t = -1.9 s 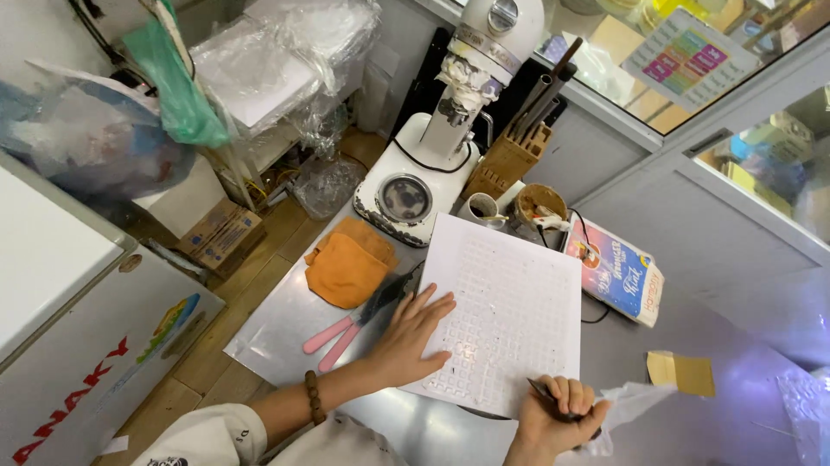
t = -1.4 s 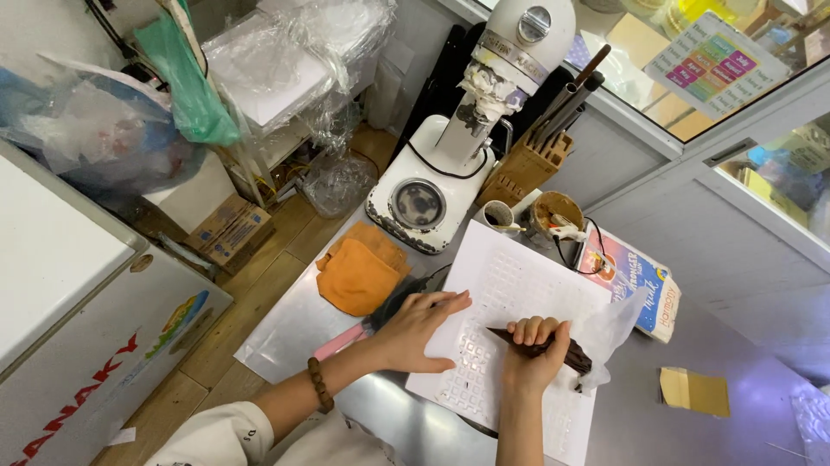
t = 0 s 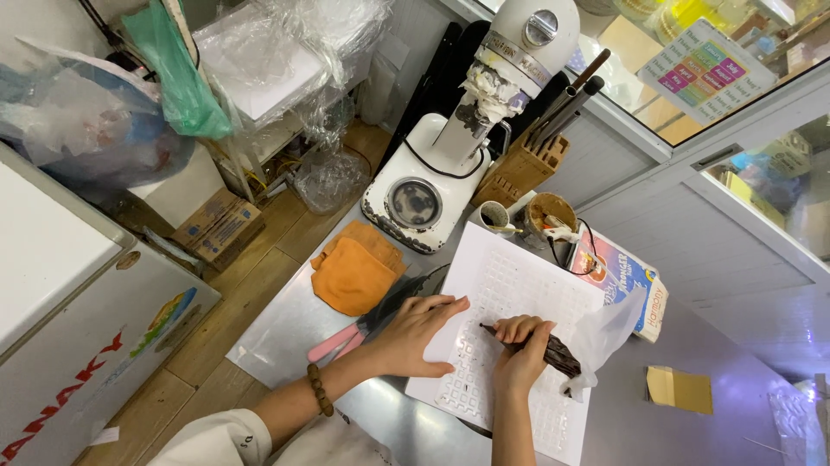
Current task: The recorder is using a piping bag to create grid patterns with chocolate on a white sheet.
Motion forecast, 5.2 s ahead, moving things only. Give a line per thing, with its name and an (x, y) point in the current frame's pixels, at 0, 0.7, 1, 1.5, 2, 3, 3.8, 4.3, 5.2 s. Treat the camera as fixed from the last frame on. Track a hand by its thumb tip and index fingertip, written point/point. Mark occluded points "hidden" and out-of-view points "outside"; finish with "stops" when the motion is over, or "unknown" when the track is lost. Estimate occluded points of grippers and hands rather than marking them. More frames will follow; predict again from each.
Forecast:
chocolate piping bag: (556, 353) (555, 360) (554, 365) (554, 372) (553, 373) (543, 361) (546, 348) (543, 344) (552, 348)
right hand: (557, 322)/(523, 340) (555, 329)/(521, 349) (554, 334)/(521, 355) (554, 342)/(519, 365) (552, 343)/(518, 365) (541, 333)/(508, 357) (542, 317)/(511, 335) (538, 312)/(507, 330) (550, 317)/(518, 335)

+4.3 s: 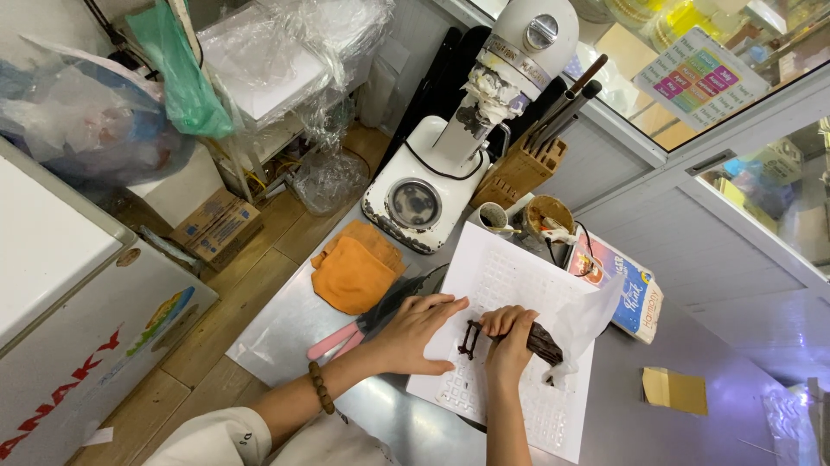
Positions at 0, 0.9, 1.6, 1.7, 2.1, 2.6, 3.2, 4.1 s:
chocolate piping bag: (542, 343) (550, 347) (572, 360) (572, 360) (570, 356) (572, 357) (572, 372) (572, 383)
right hand: (537, 312)/(506, 329) (549, 317)/(517, 334) (574, 329)/(539, 345) (575, 329)/(541, 346) (568, 323)/(537, 342) (572, 325)/(540, 342) (570, 338)/(537, 358) (571, 351)/(537, 371)

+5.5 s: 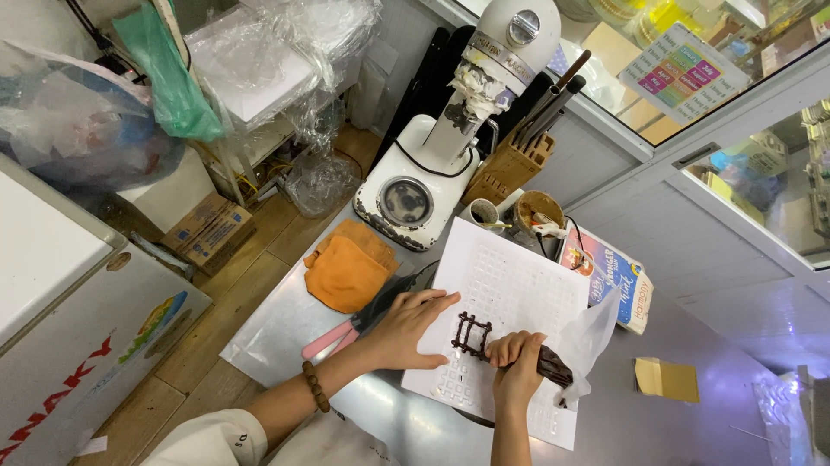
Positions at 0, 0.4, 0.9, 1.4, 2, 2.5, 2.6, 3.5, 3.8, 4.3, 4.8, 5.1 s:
chocolate piping bag: (551, 366) (552, 355) (553, 344) (553, 338) (547, 341) (533, 334) (533, 334) (564, 352) stops
right hand: (546, 334)/(515, 358) (547, 324)/(517, 345) (549, 311)/(520, 331) (550, 308)/(521, 326) (542, 309)/(513, 333) (527, 302)/(499, 326) (526, 303)/(500, 327) (559, 320)/(531, 342) stops

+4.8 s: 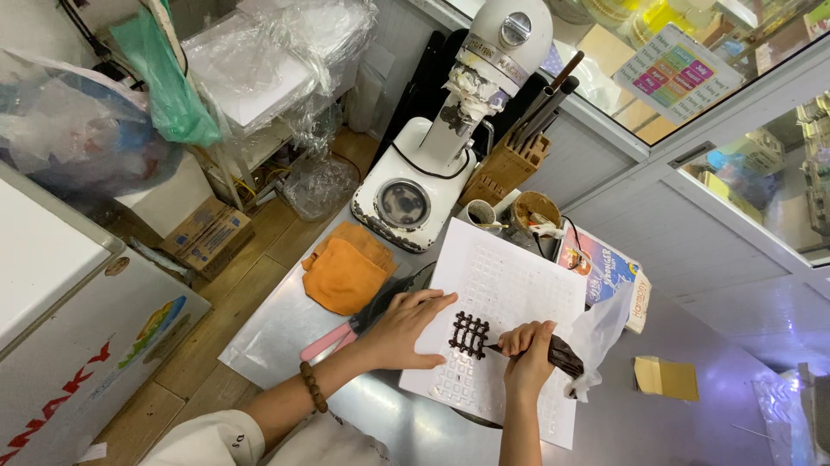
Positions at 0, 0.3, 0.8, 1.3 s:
chocolate piping bag: (562, 355) (557, 352) (535, 339) (530, 337)
right hand: (555, 322)/(527, 348) (549, 319)/(523, 345) (524, 307)/(498, 334) (520, 305)/(496, 331)

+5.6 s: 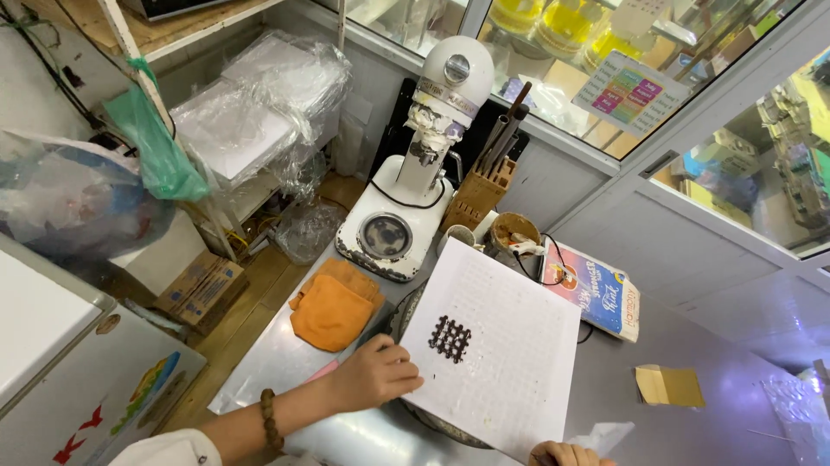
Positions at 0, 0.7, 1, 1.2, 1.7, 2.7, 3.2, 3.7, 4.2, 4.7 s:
chocolate piping bag: (591, 444) (565, 372) (549, 340) (544, 338) (542, 336) (549, 348) (506, 368) (496, 360) (506, 364) (519, 369)
left hand: (410, 384)/(417, 380) (400, 413)/(410, 376) (405, 412)/(409, 377) (404, 410)/(408, 376) (403, 407)/(408, 375) (403, 405)/(408, 374) (403, 412)/(405, 386) stops
right hand: (583, 452)/(561, 460) (598, 354)/(569, 378) (562, 311)/(535, 335) (552, 308)/(526, 332) (551, 308)/(523, 330) (586, 329)/(561, 354) (511, 340)/(481, 365) (490, 331)/(466, 355) (502, 333)/(477, 357) (516, 339)/(489, 364)

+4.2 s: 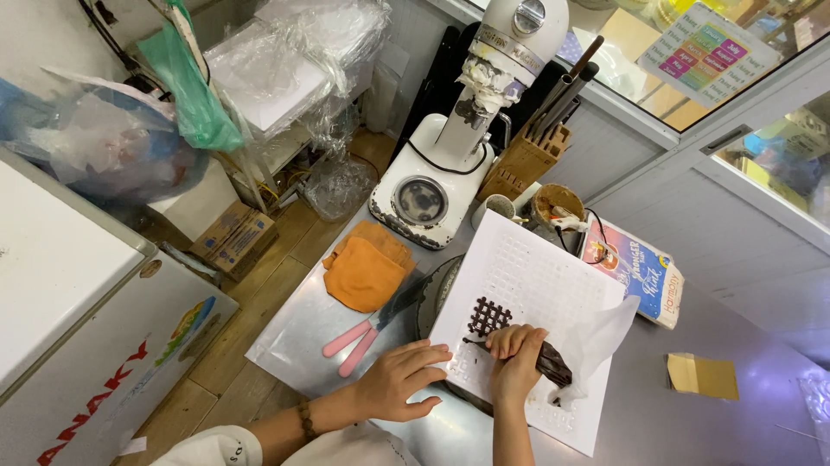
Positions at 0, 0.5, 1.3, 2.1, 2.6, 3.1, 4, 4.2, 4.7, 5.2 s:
chocolate piping bag: (549, 361) (562, 369) (577, 379) (573, 377) (570, 387) (566, 394) (547, 381) (540, 376) (550, 383) (571, 396)
right hand: (547, 329)/(516, 350) (562, 337)/(528, 358) (576, 346)/(543, 367) (570, 343)/(537, 365) (566, 354)/(534, 379) (560, 363)/(530, 389) (538, 351)/(510, 378) (530, 345)/(503, 373) (540, 351)/(513, 379) (564, 366)/(534, 390)

